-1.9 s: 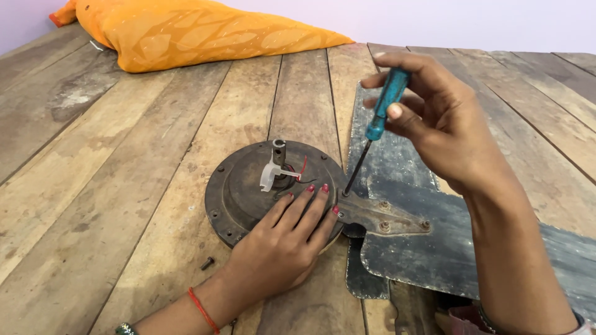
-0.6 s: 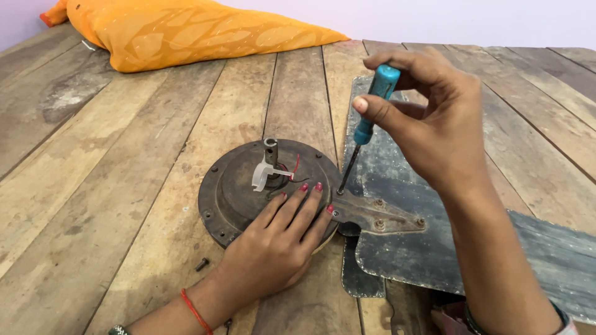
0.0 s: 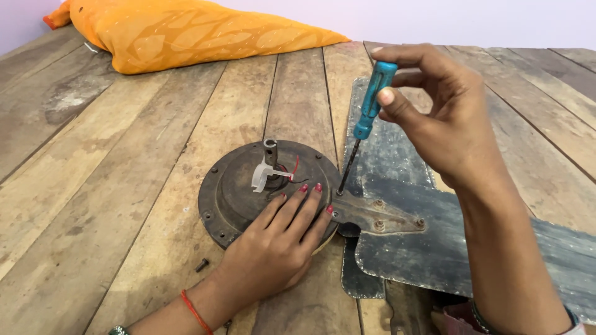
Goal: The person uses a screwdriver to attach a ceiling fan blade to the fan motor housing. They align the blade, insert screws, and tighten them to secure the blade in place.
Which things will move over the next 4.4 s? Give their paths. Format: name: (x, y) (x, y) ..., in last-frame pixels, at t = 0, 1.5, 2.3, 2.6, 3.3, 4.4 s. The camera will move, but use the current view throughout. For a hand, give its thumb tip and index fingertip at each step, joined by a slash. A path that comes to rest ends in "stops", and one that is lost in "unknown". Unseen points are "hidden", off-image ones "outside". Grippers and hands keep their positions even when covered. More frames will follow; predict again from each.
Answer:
right hand: (376, 103)/(377, 69) (388, 85)/(385, 63) (371, 94)/(379, 68) (374, 90)/(371, 68) (375, 89)/(380, 68) (357, 94)/(369, 68)

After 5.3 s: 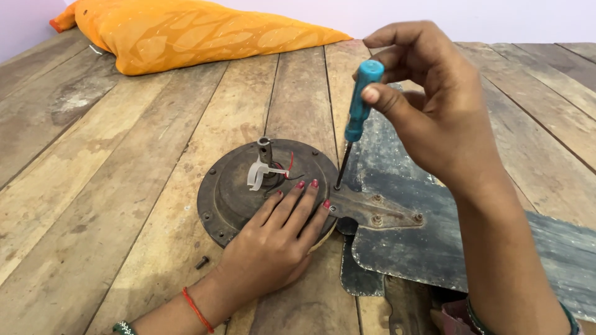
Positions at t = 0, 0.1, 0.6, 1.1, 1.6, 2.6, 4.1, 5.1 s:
teal-handled screwdriver: (355, 125) (357, 122) (359, 122) (365, 123) (365, 121) (358, 123) (373, 94) (368, 189)
right hand: (361, 92)/(364, 53) (367, 86)/(358, 54) (369, 90)/(371, 51) (378, 79)/(376, 64) (357, 109)/(375, 62) (367, 95)/(374, 50) (364, 95)/(357, 93) (357, 187)/(350, 171)

